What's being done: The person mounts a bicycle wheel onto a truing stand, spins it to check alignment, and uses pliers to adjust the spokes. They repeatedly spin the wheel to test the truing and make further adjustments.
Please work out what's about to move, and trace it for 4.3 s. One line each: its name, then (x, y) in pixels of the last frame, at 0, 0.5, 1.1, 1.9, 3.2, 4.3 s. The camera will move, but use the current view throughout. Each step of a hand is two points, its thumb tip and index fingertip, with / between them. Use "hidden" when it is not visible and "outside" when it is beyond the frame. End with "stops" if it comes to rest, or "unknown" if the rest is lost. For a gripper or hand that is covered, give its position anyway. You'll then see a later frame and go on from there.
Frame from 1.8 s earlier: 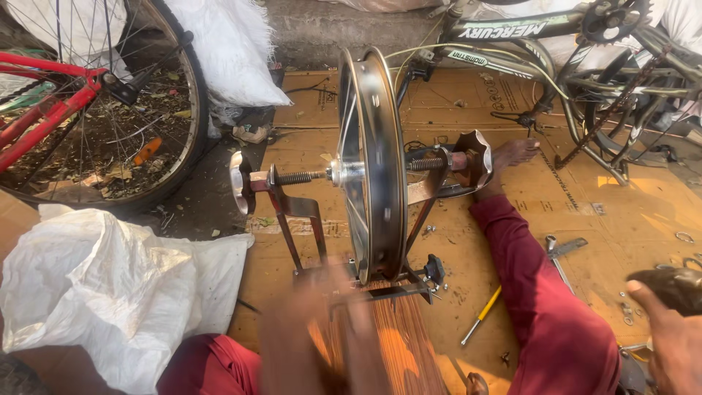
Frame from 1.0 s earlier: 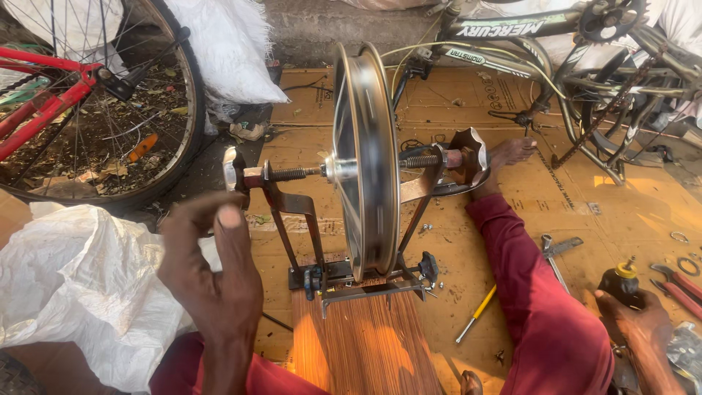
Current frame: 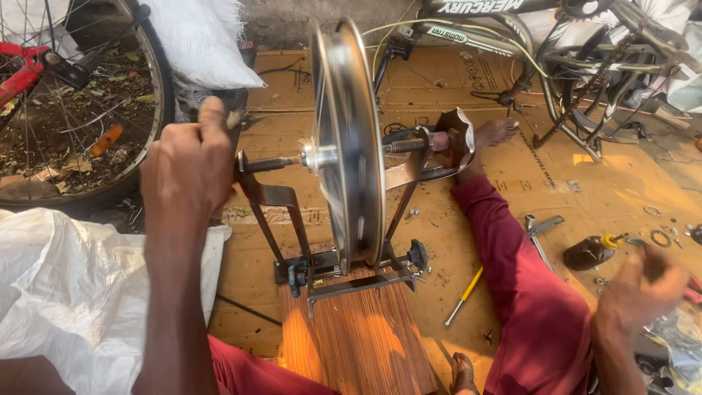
small silver spoked bicycle wheel: (346, 151) (346, 151) (346, 151) (346, 151) (356, 136) (346, 128)
left hand: (206, 111)/(217, 165) (231, 112)/(226, 164) (236, 88)/(240, 130) outside (349, 136)/(324, 136) (356, 130)/(319, 138)
right hand: (627, 256)/(641, 247) (466, 72)/(434, 93) (465, 76)/(441, 112) (499, 191)/(495, 161) (446, 204)/(481, 161) (427, 208)/(480, 156)

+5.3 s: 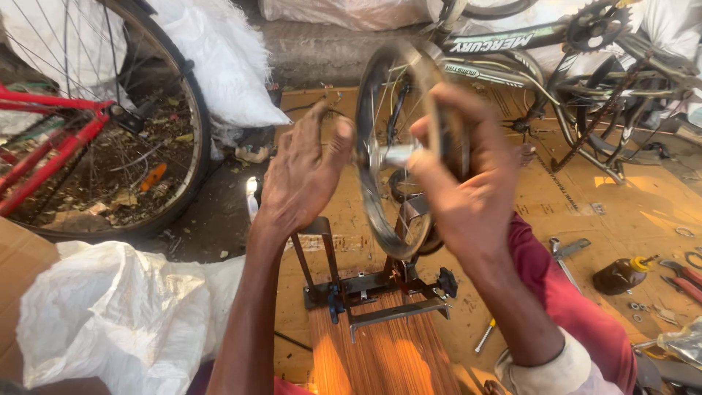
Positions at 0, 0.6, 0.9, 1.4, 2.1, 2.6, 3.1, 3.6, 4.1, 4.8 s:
small silver spoked bicycle wheel: (411, 151) (690, 186) hidden hidden hidden hidden hidden outside outside hidden
small dark spoked bicycle wheel with sprocket: (441, 180) (441, 180) (441, 180) (441, 180) (441, 180) (436, 167) (493, 213) (519, 242) (521, 254) (527, 279)
metal truing stand with screw knobs and wooden base: (362, 287) (365, 281) (370, 281) (373, 274) (369, 279) (366, 278) (368, 282) (367, 287) (364, 290) (358, 287)
left hand: (344, 128)/(319, 107) (350, 145)/(343, 176) (356, 149)/(341, 182) (355, 147)/(335, 162) (340, 182)/(313, 182) (340, 175)/(309, 193) (339, 174)/(304, 191) (335, 175)/(302, 184) (330, 175)/(297, 194) (366, 232)/(360, 207)
right hand: (432, 167)/(451, 114) (456, 154)/(460, 133) (452, 159)/(452, 139) (573, 263)/(579, 242) (469, 242)/(477, 210) (440, 182)/(441, 171) (535, 233)/(536, 239) (513, 278)/(517, 279) (513, 292)/(517, 294) (555, 294)/(552, 298)

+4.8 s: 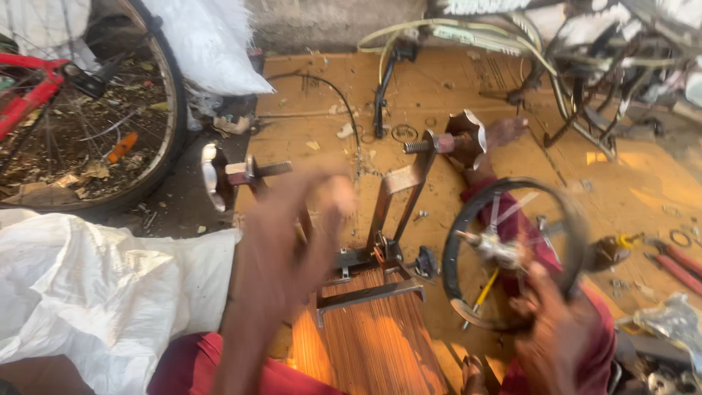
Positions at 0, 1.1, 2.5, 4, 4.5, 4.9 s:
small dark spoked bicycle wheel with sprocket: (513, 253) (363, 193) (342, 171) (368, 168) stops
left hand: (340, 202)/(335, 175) (228, 141)/(242, 137) (358, 131)/(328, 97) (352, 176)/(347, 140) (350, 174)/(339, 130) (354, 175)/(343, 127)
right hand: (541, 270)/(538, 274) (431, 179)/(427, 188) (343, 187)/(356, 186) (504, 184)/(513, 158) (437, 230)/(457, 185) (457, 168)/(516, 110)

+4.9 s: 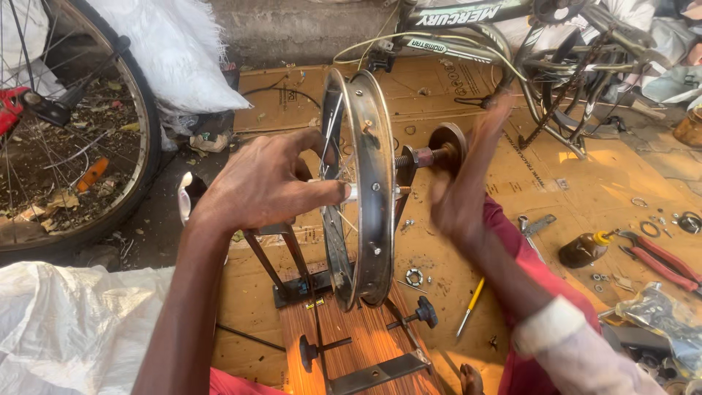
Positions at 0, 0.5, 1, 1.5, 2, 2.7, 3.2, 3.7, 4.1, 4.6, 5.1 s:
small dark spoked bicycle wheel with sprocket: (358, 189) (358, 189) (358, 190) (365, 183) (374, 177) (393, 173) (384, 173) (374, 171) (370, 168) (363, 171) (361, 171)
left hand: (341, 193)/(327, 144) (335, 193)/(322, 148) (342, 197)/(326, 150) (352, 189)/(325, 137) (190, 191)/(206, 172) (114, 221)/(193, 255) (119, 219)/(179, 218) (119, 217)/(184, 239) (113, 216)/(188, 233) (133, 219)/(186, 221) (143, 224)/(203, 218)
right hand: (443, 178)/(495, 118) (488, 126)/(551, 74) (430, 214)/(462, 151) (360, 211)/(362, 147) (368, 206)/(374, 158) (375, 200)/(373, 143) (366, 197)/(369, 143) (362, 195)/(365, 134) (358, 195)/(361, 134) (353, 200)/(353, 138) (353, 200)/(353, 137)

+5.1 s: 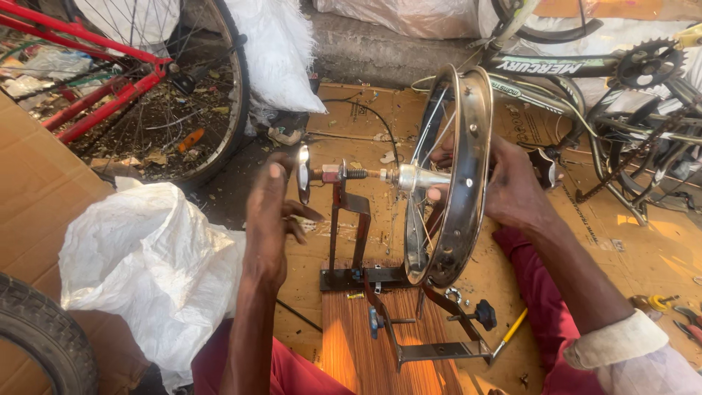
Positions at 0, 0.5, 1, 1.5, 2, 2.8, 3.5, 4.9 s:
small dark spoked bicycle wheel with sprocket: (448, 178) (446, 173) (442, 173) (441, 175) (435, 176) stops
left hand: (259, 179)/(294, 190) (266, 181)/(291, 187) (250, 187)/(288, 198) (403, 160)/(393, 124) (421, 173)/(406, 160) (414, 181)/(396, 163) (413, 180)/(396, 162) (408, 178)/(396, 164)
right hand: (435, 201)/(445, 147) (436, 199)/(445, 145) (436, 206)/(436, 146) (438, 209)/(442, 135) (452, 207)/(447, 124) (622, 127)/(569, 143) (577, 149)/(543, 161) (567, 181)/(551, 147)

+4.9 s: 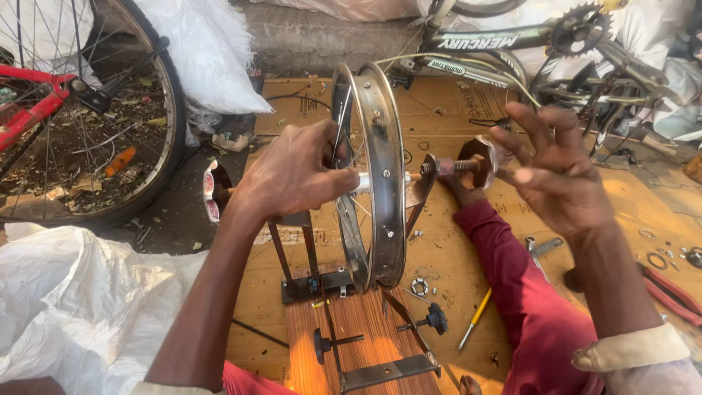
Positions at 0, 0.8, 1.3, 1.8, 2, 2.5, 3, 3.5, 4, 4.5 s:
left hand: (344, 180)/(333, 165) (348, 172)/(334, 152) (342, 173)/(334, 155) (345, 172)/(333, 153) (347, 173)/(334, 156) (348, 176)/(333, 156) (350, 181)/(333, 159) (364, 216)/(329, 132) (352, 225)/(336, 154) (356, 228)/(336, 164)
right hand: (503, 163)/(486, 129) (471, 204)/(471, 132) (483, 193)/(481, 123) (511, 155)/(471, 146) (499, 150)/(469, 163) (494, 173)/(476, 149) (487, 187)/(473, 144) (490, 187)/(476, 142) (481, 168)/(460, 144) (490, 147)/(463, 157)

